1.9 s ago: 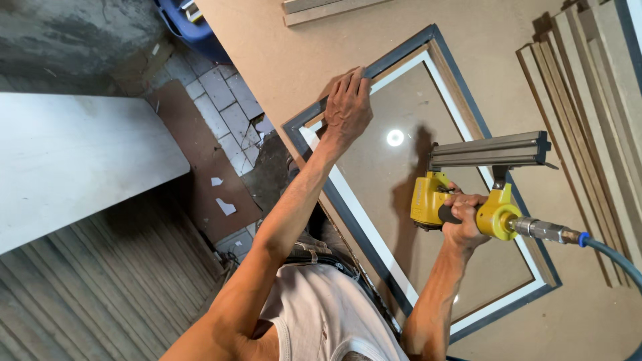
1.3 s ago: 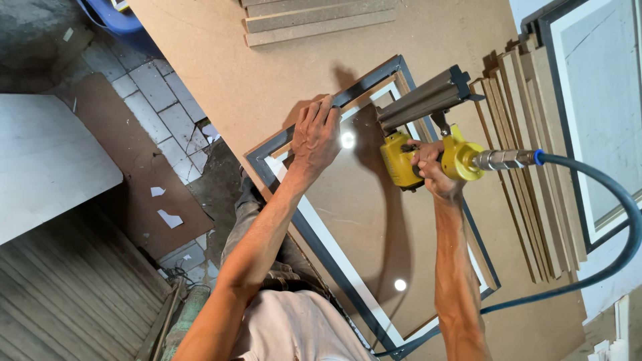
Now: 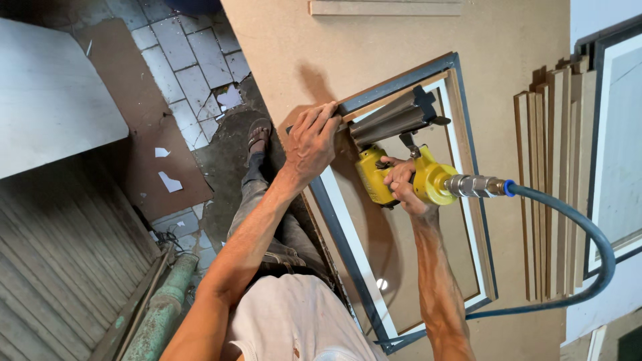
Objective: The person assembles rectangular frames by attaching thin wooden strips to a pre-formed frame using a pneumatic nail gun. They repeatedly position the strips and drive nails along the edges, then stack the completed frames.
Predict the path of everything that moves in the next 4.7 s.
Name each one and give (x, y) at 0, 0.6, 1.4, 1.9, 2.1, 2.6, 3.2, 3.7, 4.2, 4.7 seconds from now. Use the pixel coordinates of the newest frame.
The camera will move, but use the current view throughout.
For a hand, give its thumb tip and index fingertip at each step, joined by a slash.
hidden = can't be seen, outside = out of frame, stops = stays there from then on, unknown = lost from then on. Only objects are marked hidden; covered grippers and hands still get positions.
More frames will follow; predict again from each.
yellow pneumatic nail gun: (401, 160) (404, 167) outside outside outside outside outside outside outside (435, 353)
black and white glazed frame: (391, 201) (393, 201) (445, 77) outside (419, 265) (410, 219) stops
long thin wooden strip: (528, 196) (528, 196) (528, 196) (528, 196) (528, 196) (528, 196) (503, 184) (442, 178) (452, 186) (447, 186)
left hand: (330, 126)/(334, 115) (326, 124)/(330, 113) outside outside outside (542, 266)/(551, 273) (510, 194)/(520, 202) (451, 191)/(463, 198) (459, 189)/(469, 196) (448, 203)/(457, 202)
right hand: (400, 183)/(404, 182) (403, 193)/(407, 189) outside outside outside outside outside outside outside (425, 357)/outside

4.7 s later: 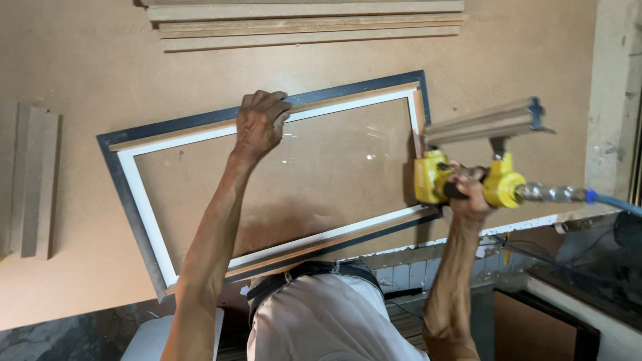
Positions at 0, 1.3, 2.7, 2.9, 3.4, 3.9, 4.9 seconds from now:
yellow pneumatic nail gun: (466, 165) (368, 149) (250, 162) (252, 164) (282, 175) (323, 152) (290, 149)
long thin wooden strip: (266, 116) (246, 123) (256, 116) stops
short wooden strip: (47, 186) (47, 186) (47, 186) (47, 186) (47, 186) (64, 192) (133, 202)
left hand: (290, 115)/(290, 106) (290, 120)/(291, 118) (202, 140)/(207, 127) (209, 143)/(213, 124) (207, 138)/(211, 120) (100, 164)/(79, 156) (137, 187)/(124, 173)
right hand: (465, 179)/(476, 178) (371, 166)/(376, 156) (255, 181)/(259, 169) (256, 182)/(260, 181) (288, 195)/(294, 182) (328, 165)/(334, 155) (301, 157)/(301, 151)

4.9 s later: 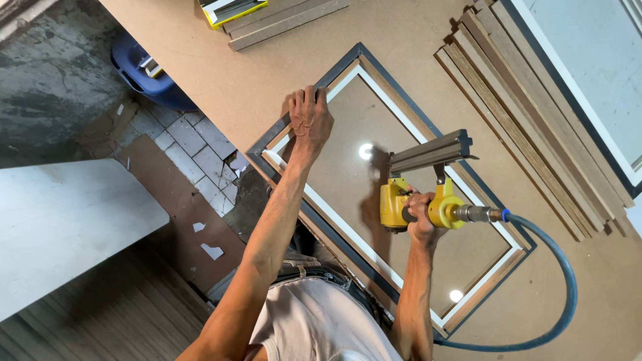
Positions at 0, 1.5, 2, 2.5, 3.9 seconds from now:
yellow pneumatic nail gun: (419, 191) (395, 106) (365, 141) (342, 145) (464, 353)
long thin wooden strip: (446, 152) hidden hidden hidden (466, 133)
short wooden strip: (312, 105) (324, 120) (317, 117) (319, 115) (261, 50)
left hand: (317, 100)/(324, 86) (328, 130)/(327, 114) (297, 147)/(296, 133) (294, 152)/(291, 137) (239, 79)/(240, 65)
right hand: (418, 202)/(424, 199) (407, 134)/(409, 125) (374, 169)/(377, 169) (358, 171)/(360, 166) outside

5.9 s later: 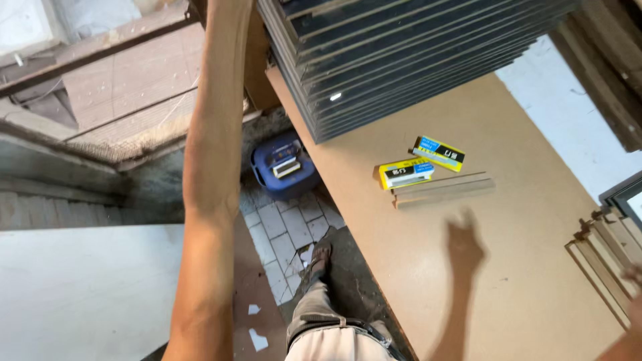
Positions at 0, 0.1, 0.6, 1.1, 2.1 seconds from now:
right hand: (512, 232)/(524, 216) (481, 278)/(490, 266) outside outside outside

